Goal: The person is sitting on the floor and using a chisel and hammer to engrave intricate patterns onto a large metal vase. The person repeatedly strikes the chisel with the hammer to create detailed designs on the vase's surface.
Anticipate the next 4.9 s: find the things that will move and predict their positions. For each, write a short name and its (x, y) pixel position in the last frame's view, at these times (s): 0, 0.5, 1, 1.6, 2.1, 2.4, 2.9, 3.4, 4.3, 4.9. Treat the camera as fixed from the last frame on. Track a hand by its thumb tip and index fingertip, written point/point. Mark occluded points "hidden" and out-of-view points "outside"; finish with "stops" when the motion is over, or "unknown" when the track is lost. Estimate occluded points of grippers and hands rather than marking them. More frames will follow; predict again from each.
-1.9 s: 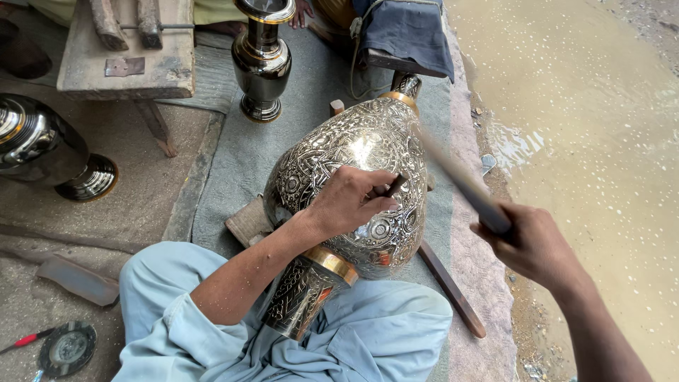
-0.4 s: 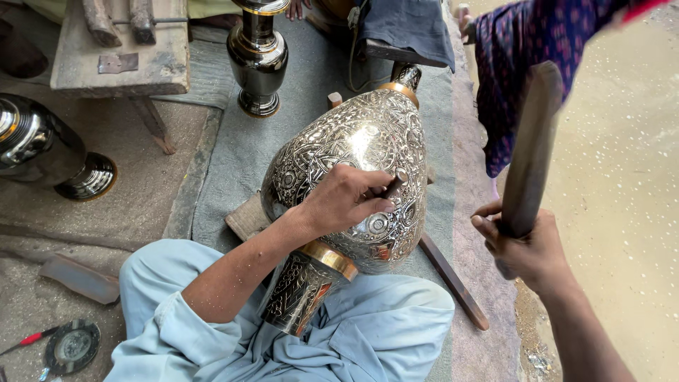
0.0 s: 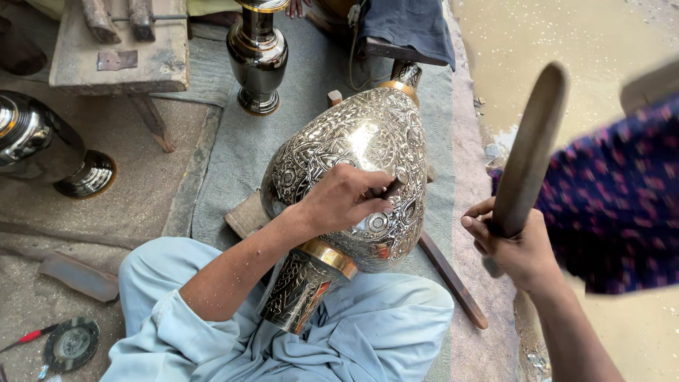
small metal chisel: (390, 189) (394, 194) (392, 203) (390, 207) (392, 207) (389, 211) (393, 212) (390, 216) (382, 224) (379, 232)
flat wooden hammer stick: (524, 164) (448, 190) (506, 180) (490, 208) (477, 204) (464, 228) (554, 230) (456, 233) (477, 281) (435, 252)
left hand: (393, 205)/(391, 193) (391, 209)/(396, 197) (394, 216)/(400, 202) (390, 225)/(398, 206) (389, 222)/(396, 209) (388, 225)/(395, 210) (386, 225)/(394, 212) (384, 227)/(400, 216) (374, 235)/(388, 220) (368, 243)/(389, 229)
right hand: (465, 217)/(466, 214) (469, 235)/(474, 218) (465, 236)/(471, 234) (458, 247)/(463, 243) (471, 249)/(477, 239) (481, 271)/(477, 248) (467, 245)/(470, 240) (469, 274)/(472, 259) (451, 273)/(457, 266) (457, 281)/(462, 255)

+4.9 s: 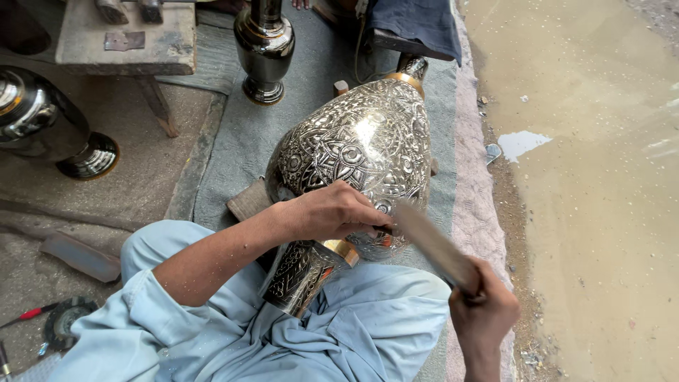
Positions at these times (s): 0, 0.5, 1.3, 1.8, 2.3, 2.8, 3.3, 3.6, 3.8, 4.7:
small metal chisel: (384, 228) (332, 160) (382, 167) (386, 170) (388, 172) (386, 175) (391, 182) (394, 182) (390, 186) (384, 190)
flat wooden hammer stick: (438, 249) (454, 300) (593, 113) (447, 139) (434, 169) (465, 153) (454, 162) (438, 187) (426, 184) (542, 154)
left hand: (372, 239)/(393, 225) (335, 152)/(333, 143) (388, 180)/(385, 167) (390, 185)/(386, 174) (391, 188)/(389, 176) (392, 191)/(392, 175) (391, 200)/(389, 189) (390, 199)/(397, 186) (390, 200)/(393, 190) (385, 206)/(386, 193)
right hand: (460, 279)/(465, 253) (424, 292)/(428, 289) (492, 217)/(507, 211) (485, 211)/(486, 196) (484, 218)/(480, 201) (485, 229)/(480, 213) (473, 225)/(471, 211) (474, 230)/(474, 219) (469, 229)/(474, 215) (471, 235)/(476, 225)

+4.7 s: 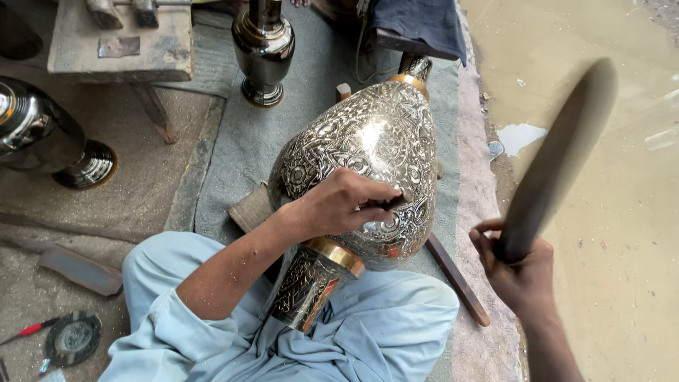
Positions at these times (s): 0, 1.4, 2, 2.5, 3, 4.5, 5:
small metal chisel: (394, 202) (398, 209) (398, 215) (402, 217) (396, 229) (349, 179) (352, 181)
flat wooden hammer stick: (554, 164) (596, 237) (478, 226) (486, 231) (453, 262) (401, 147) (394, 157)
left hand: (394, 218)/(396, 205) (397, 223)/(403, 205) (396, 228)/(407, 210) (394, 232)/(410, 216) (384, 238)/(400, 225) (361, 188)/(359, 179) (362, 195)/(361, 183)
right hand: (479, 245)/(484, 235) (477, 257)/(488, 250) (478, 271)/(472, 260) (474, 283)/(478, 268) (479, 296)/(485, 272) (517, 192)/(509, 188) (490, 195)/(477, 177)

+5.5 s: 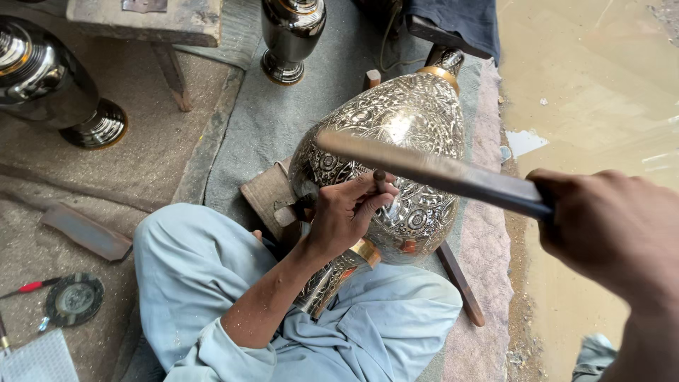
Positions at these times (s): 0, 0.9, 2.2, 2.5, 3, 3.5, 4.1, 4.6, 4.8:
small metal chisel: (380, 181) hidden hidden hidden (396, 170) (406, 179) (410, 182) (412, 188) (412, 188)
flat wooden hammer stick: (437, 175) (420, 184) (406, 195) (373, 223) (468, 203) (602, 181) (510, 183) (459, 182) (451, 185)
left hand: (389, 196)/(393, 179) (383, 200)/(379, 186) (382, 217)/(380, 208) (375, 213)/(372, 206) (399, 186)/(404, 168) (404, 199)/(412, 174) (405, 200)/(417, 180) (409, 205)/(417, 189) (407, 206)/(417, 191)
right hand: (532, 212)/(520, 188) (534, 218)/(525, 202) (514, 219)/(506, 192) (518, 229)/(508, 211) (475, 254)/(481, 253) (501, 250)/(505, 246) (521, 246)/(538, 235) (525, 249)/(525, 225) (519, 250)/(517, 234)

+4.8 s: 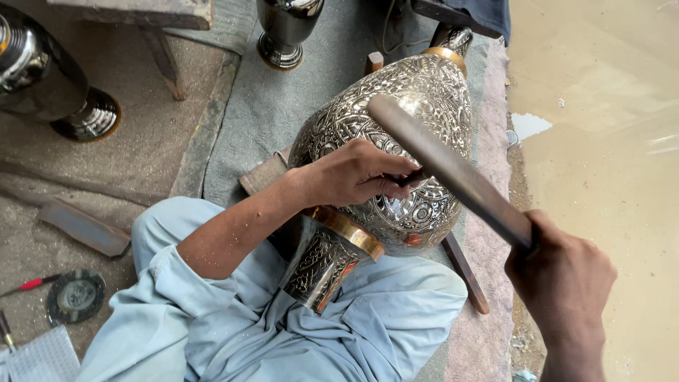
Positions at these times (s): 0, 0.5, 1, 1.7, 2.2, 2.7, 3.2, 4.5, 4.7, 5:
small metal chisel: (414, 177) (413, 183) (417, 185) (403, 172) (405, 181) (407, 189) (405, 192) (405, 199) (412, 198) (401, 206)
flat wooden hammer stick: (454, 173) (612, 223) (617, 202) (465, 187) (459, 196) (528, 197) (466, 202) (460, 203) (603, 220) (470, 205)
left hand: (408, 197)/(419, 180) (408, 200)/(421, 179) (409, 204)/(421, 180) (405, 191)/(408, 169) (402, 197)/(405, 178) (399, 205)/(410, 185) (403, 203)/(412, 186) (406, 211)/(416, 195) (406, 211)/(416, 190) (399, 200)/(405, 190)
right hand: (525, 240)/(522, 223) (525, 248)/(525, 225) (511, 237)/(520, 229) (513, 244)/(513, 237) (529, 240)/(536, 228) (515, 232)/(521, 225) (522, 247)/(520, 231) (530, 254)/(528, 236) (531, 268)/(536, 240) (544, 275)/(547, 252)

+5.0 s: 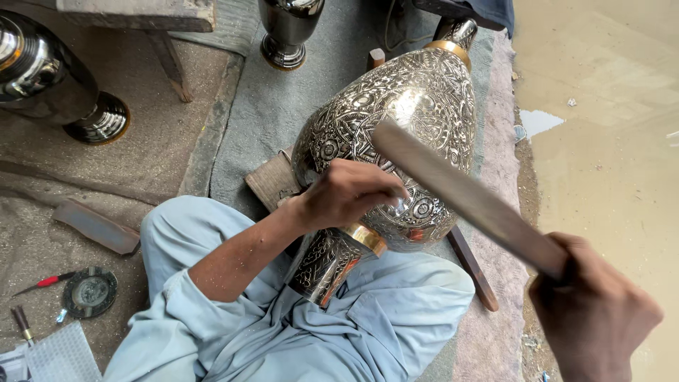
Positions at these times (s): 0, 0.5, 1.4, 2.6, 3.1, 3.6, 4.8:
flat wooden hammer stick: (472, 202) (568, 215) (565, 257) (506, 235) (461, 206) (467, 225) (441, 216)
left hand: (396, 197)/(401, 187) (400, 206)/(406, 185) (401, 208)/(405, 194) (399, 213)/(398, 200) (400, 214)/(400, 200) (399, 215)/(398, 202) (397, 212)/(394, 205)
right hand: (548, 271)/(551, 248) (516, 237)/(522, 228) (515, 260)/(517, 234) (520, 270)/(518, 243) (534, 258)/(531, 230) (519, 261)/(519, 234) (551, 276)/(545, 256)

